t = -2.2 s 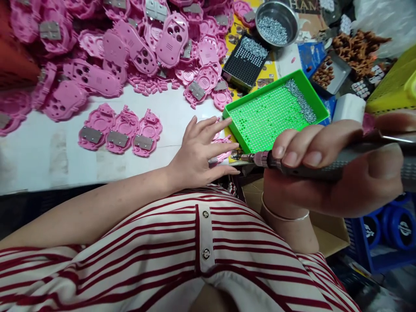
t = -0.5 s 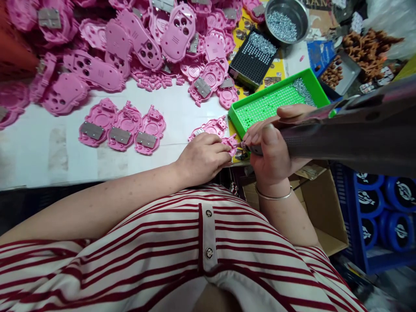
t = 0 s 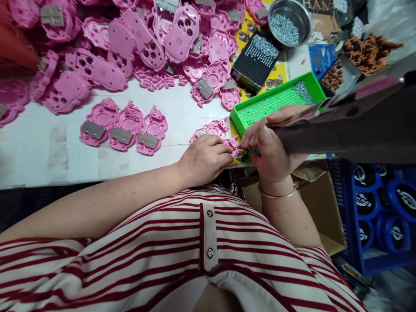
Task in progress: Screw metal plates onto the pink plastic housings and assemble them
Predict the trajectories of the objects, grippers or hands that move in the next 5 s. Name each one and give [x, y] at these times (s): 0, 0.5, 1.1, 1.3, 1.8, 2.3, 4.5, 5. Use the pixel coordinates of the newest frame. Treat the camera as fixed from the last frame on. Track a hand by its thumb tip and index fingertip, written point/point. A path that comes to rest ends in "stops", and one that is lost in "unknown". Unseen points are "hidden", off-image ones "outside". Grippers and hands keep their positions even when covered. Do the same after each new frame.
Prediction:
gray electric screwdriver: hidden [338, 139] hidden [355, 167] [371, 146] [374, 139] [371, 152] [363, 153]
left hand: [233, 160]/[231, 160] [234, 156]/[232, 158] [239, 158]/[233, 158] [237, 154]/[234, 141] [217, 134]/[212, 132] [218, 107]/[218, 108] [209, 108]/[216, 104] [191, 102]/[194, 105]

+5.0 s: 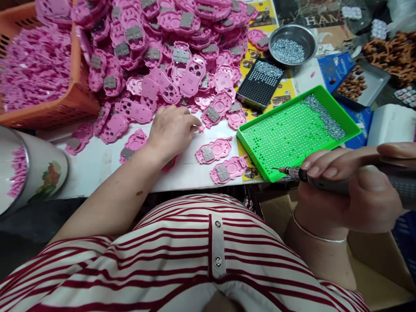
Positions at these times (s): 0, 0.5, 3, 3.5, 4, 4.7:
gray electric screwdriver: [354, 179] hidden [298, 120] [320, 131] [351, 146] [351, 148]
left hand: [199, 128]/[202, 129] [216, 139]/[213, 133] [232, 148]/[228, 139] [231, 148]/[227, 141] [232, 150]/[229, 142] [233, 153]/[228, 140]

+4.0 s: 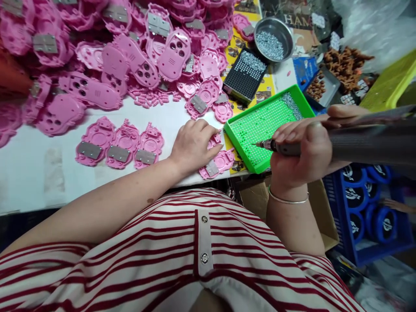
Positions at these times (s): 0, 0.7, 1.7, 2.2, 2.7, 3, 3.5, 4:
gray electric screwdriver: [338, 144] [337, 145] hidden hidden [309, 137] [307, 139] [314, 139] [326, 129]
pink housing with metal plate: [208, 142] [208, 142] [208, 142] [208, 142] [216, 150] [215, 167] stops
pink housing with metal plate: [149, 147] [149, 147] [149, 147] [149, 147] [149, 147] [149, 139] [166, 139] [202, 140]
left hand: [221, 142]/[216, 134] [222, 145]/[216, 132] [220, 146]/[213, 135] [217, 145]/[211, 136] [228, 153]/[218, 141] [200, 144]/[188, 124] [180, 143]/[168, 107] [214, 144]/[215, 132]
right hand: [310, 120]/[325, 108] [299, 121]/[310, 110] unknown

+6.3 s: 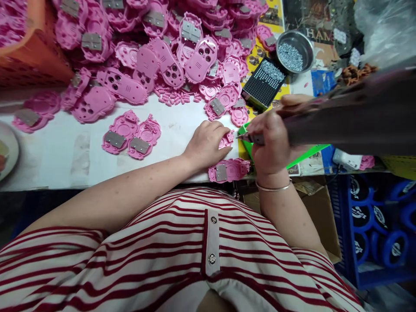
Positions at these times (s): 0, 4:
pink housing with metal plate: [218, 141] [226, 170]
pink housing with metal plate: [144, 138] [201, 128]
left hand: [230, 144]/[229, 134] [213, 133]/[211, 123]

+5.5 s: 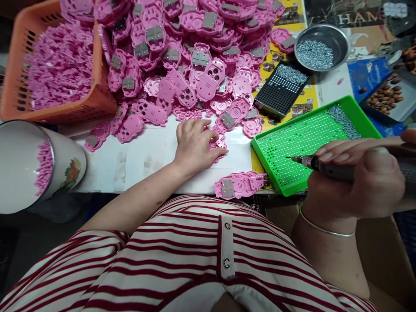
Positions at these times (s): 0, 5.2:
gray electric screwdriver: [358, 171] [352, 146]
pink housing with metal plate: [211, 145] [230, 158]
left hand: [226, 149]/[217, 139] [242, 163]/[240, 153]
right hand: [372, 146]/[342, 176] [284, 135]/[309, 106]

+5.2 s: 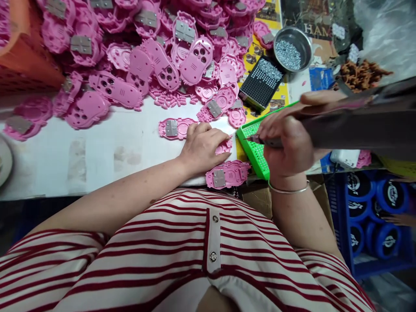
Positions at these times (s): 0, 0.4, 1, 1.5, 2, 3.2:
gray electric screwdriver: [335, 133] [341, 125] [339, 122] [325, 144] [323, 150] [315, 148]
left hand: [229, 152]/[227, 142] [230, 152]/[226, 143] [229, 152]/[227, 142] [237, 153]/[235, 135] [237, 152]/[231, 150] [231, 152]/[229, 151]
right hand: [282, 122]/[302, 97] [286, 115]/[295, 102] [292, 114]/[307, 101] [306, 120]/[282, 143] [307, 129]/[279, 152] [290, 130]/[271, 150]

